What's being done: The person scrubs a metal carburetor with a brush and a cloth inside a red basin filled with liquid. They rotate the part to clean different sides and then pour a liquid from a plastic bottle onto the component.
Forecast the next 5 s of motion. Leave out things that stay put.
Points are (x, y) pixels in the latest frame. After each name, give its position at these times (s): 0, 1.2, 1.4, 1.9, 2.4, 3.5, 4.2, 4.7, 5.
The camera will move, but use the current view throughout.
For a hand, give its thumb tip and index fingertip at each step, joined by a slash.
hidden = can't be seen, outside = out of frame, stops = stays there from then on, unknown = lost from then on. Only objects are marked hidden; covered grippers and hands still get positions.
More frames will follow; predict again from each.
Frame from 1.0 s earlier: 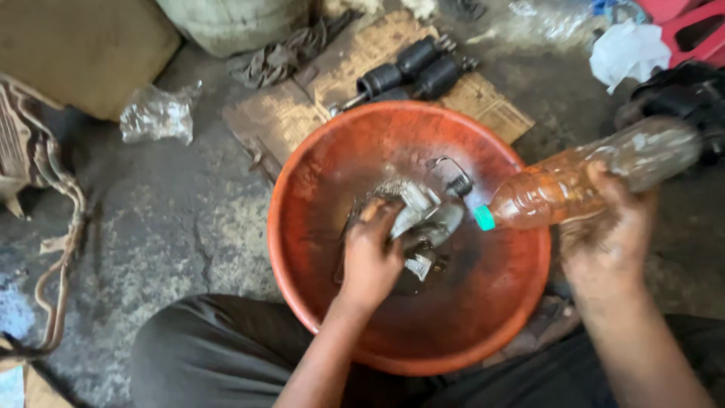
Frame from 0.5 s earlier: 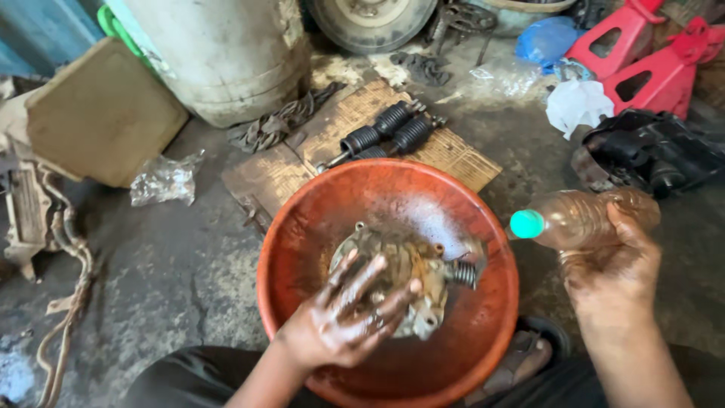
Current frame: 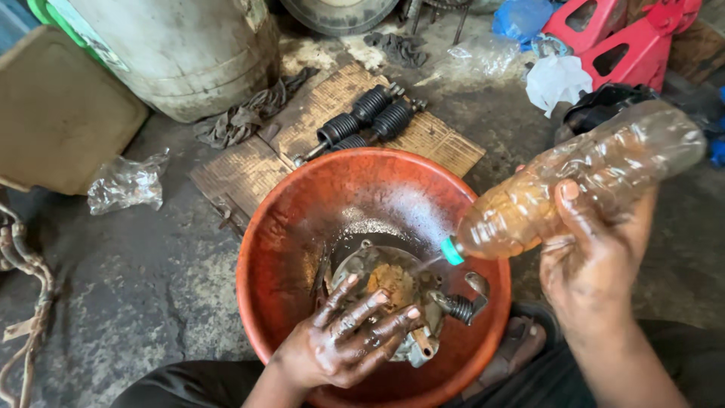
clear plastic bottle with green cap: (578, 184) (559, 172) (553, 179) (559, 183) (561, 189) (535, 187) (531, 188) (530, 188) (552, 178)
metal engine part with spring lever: (394, 299) (401, 308) (403, 307) (396, 301) (388, 293) (395, 300) (403, 312) (402, 311) (391, 300)
left hand: (376, 353)/(395, 334) (389, 356)/(415, 346) (392, 357)/(416, 344) (384, 353)/(409, 337) (381, 335)/(401, 319) (387, 342)/(409, 325) (394, 363)/(416, 353) (394, 354)/(412, 343) (386, 325)/(400, 312)
right hand: (563, 191)/(609, 147) (541, 191)/(615, 144) (533, 195)/(605, 140) (537, 202)/(622, 160) (529, 215)/(614, 161) (519, 196)/(573, 143) (507, 207)/(583, 155) (505, 201)/(567, 154) (521, 200)/(606, 148)

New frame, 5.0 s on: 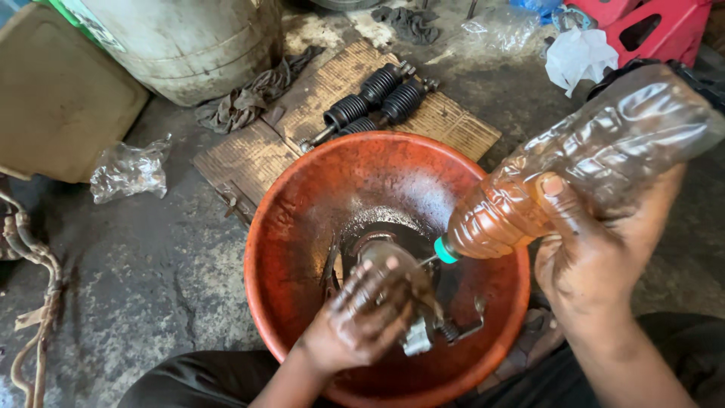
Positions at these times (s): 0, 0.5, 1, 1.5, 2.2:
clear plastic bottle with green cap: (582, 164) (585, 165) (605, 155) (611, 158) (563, 171)
metal engine part with spring lever: (403, 290) (418, 271) (397, 267) (409, 269) (413, 270)
left hand: (398, 315)/(413, 302) (374, 286)/(385, 252) (365, 282)/(362, 258) (394, 286)/(402, 262) (406, 298)/(425, 273)
right hand: (547, 188)/(645, 130) (555, 196)/(670, 142) (592, 168)/(693, 125) (580, 171)/(678, 117) (538, 189)/(622, 129)

